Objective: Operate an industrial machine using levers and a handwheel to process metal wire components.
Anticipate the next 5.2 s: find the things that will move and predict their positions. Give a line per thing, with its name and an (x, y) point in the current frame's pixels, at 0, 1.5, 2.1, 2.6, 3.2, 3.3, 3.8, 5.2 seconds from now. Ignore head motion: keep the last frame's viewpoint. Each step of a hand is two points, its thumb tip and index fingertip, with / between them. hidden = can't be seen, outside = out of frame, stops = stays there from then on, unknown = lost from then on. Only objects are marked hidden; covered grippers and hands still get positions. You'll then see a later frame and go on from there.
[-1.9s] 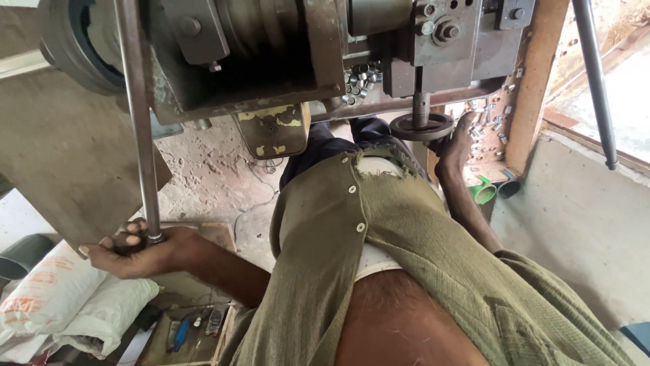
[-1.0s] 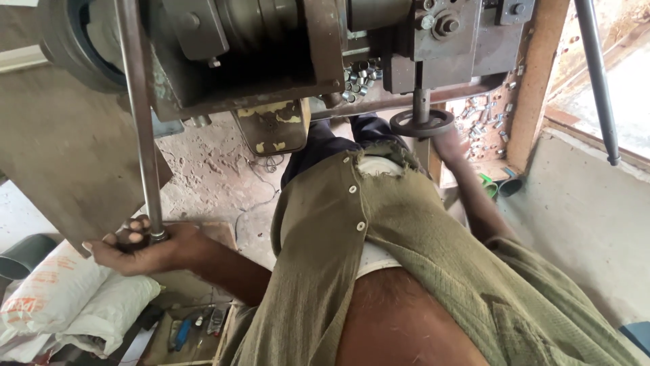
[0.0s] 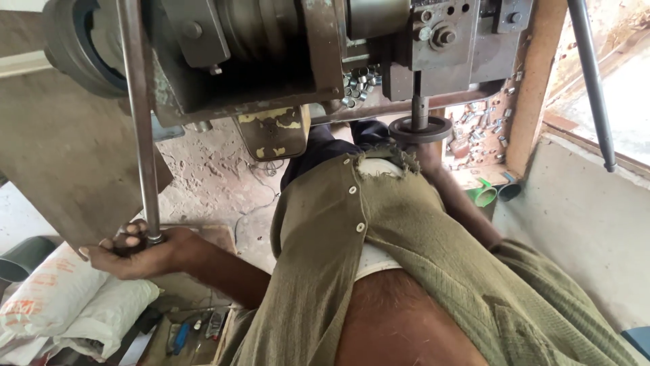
left hand: (93, 258)/(108, 244) (107, 253)/(114, 237) (93, 258)/(100, 239) (95, 259)/(103, 241) (92, 259)/(109, 244) (95, 259)/(110, 244) (101, 257)/(108, 237) (91, 258)/(109, 242)
right hand: (405, 139)/(405, 129) (422, 146)/(413, 147) (420, 148)/(417, 137) (453, 126)/(426, 125) (472, 118)/(435, 126) (458, 123)/(430, 135) (434, 145)/(422, 145) (477, 118)/(440, 123)

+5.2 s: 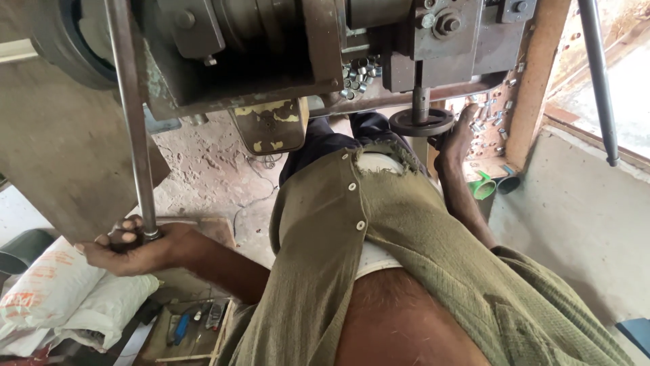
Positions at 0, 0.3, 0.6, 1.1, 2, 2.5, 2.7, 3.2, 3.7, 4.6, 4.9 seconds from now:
left hand: (87, 257)/(105, 241) (87, 256)/(105, 242) (89, 256)/(106, 241) (121, 235)/(105, 239) (87, 257)/(105, 241) (88, 256)/(110, 246) (93, 257)/(113, 246) (97, 255)/(106, 237) (94, 243)/(101, 238) (90, 259)/(105, 244) (90, 261)/(109, 245)
right hand: (478, 112)/(440, 118) (473, 109)/(435, 118) (397, 129)/(396, 134) (403, 130)/(395, 130) (446, 125)/(424, 126) (478, 114)/(438, 127) (460, 116)/(435, 130) (435, 141)/(424, 142) (408, 136)/(401, 125) (478, 115)/(439, 123) (477, 115)/(438, 123)

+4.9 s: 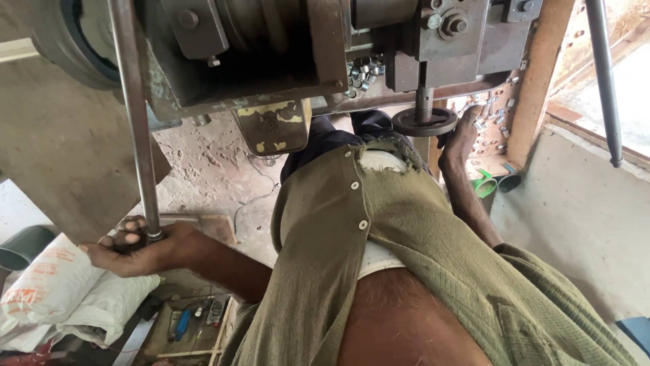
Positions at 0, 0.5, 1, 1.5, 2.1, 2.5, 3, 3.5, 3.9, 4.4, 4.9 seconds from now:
left hand: (89, 257)/(108, 240) (90, 252)/(108, 240) (132, 219)/(128, 230) (90, 253)/(106, 237) (88, 255)/(109, 239) (94, 255)/(105, 237) (93, 253)/(112, 238) (100, 239)/(113, 230) (89, 251)/(106, 237) (91, 256)/(100, 236) (96, 256)/(94, 235)
right hand: (481, 111)/(441, 119) (413, 121)/(408, 126) (416, 124)/(406, 116) (423, 128)/(418, 120) (478, 113)/(442, 123) (473, 112)/(439, 116) (437, 136)/(428, 137) (406, 130)/(403, 129) (419, 126)/(414, 119) (475, 112)/(439, 117) (474, 112)/(436, 118)

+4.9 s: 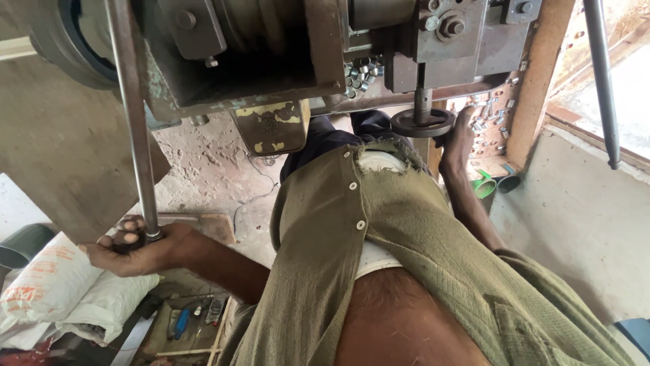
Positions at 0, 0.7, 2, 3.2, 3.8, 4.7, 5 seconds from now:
long steel lever: (136, 119) (136, 119) (135, 123) (151, 122) (139, 121) stops
left hand: (97, 255)/(95, 233) (114, 236)/(95, 236) (94, 259)/(92, 233) (110, 249)/(127, 234) (93, 256)/(104, 237) (99, 253)/(110, 236) (103, 246)/(96, 230)
right hand: (475, 113)/(436, 118) (413, 140)/(405, 132) (478, 111)/(440, 116) (415, 130)/(406, 127) (410, 136)/(404, 123) (451, 119)/(431, 131) (407, 126)/(406, 130)

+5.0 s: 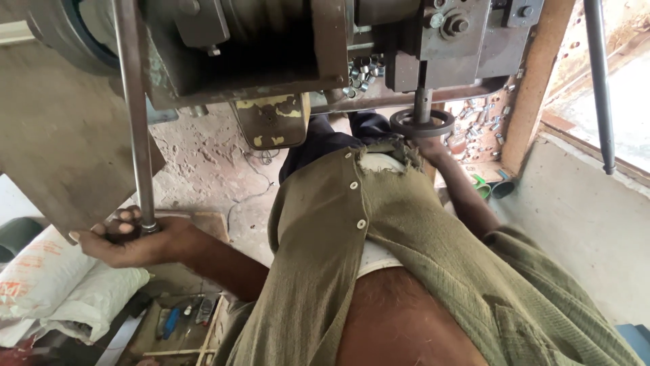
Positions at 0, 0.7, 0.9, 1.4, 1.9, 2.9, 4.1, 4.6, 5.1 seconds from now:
left hand: (95, 240)/(88, 223) (88, 243)/(85, 226) (83, 244)/(103, 230) (84, 246)/(100, 230) (87, 249)/(98, 229) (116, 227)/(95, 225) (89, 250)/(81, 226) (93, 250)/(109, 235) (105, 247)/(111, 228)
right hand: (405, 126)/(403, 130) (403, 128)/(399, 121) (436, 135)/(429, 121) (471, 115)/(436, 119) (479, 111)/(437, 118) (415, 123)/(402, 118) (480, 114)/(439, 122) (391, 133)/(395, 123) (401, 135)/(397, 133)

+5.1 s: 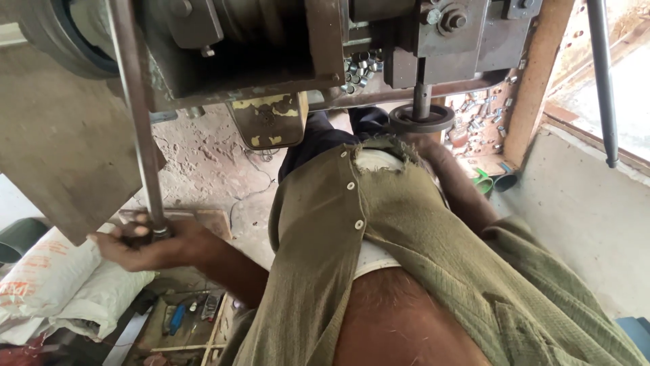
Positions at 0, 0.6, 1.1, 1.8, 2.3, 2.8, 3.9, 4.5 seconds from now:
left hand: (104, 251)/(109, 232) (80, 254)/(94, 235) (85, 254)/(93, 232) (85, 253)/(103, 237) (91, 253)/(97, 231) (79, 251)/(94, 236) (90, 252)/(107, 239) (89, 254)/(106, 239)
right hand: (399, 132)/(395, 130) (426, 124)/(423, 118) (472, 110)/(438, 112) (457, 115)/(429, 126) (427, 143)/(414, 142) (421, 132)/(410, 122) (482, 110)/(442, 116) (433, 129)/(424, 129)

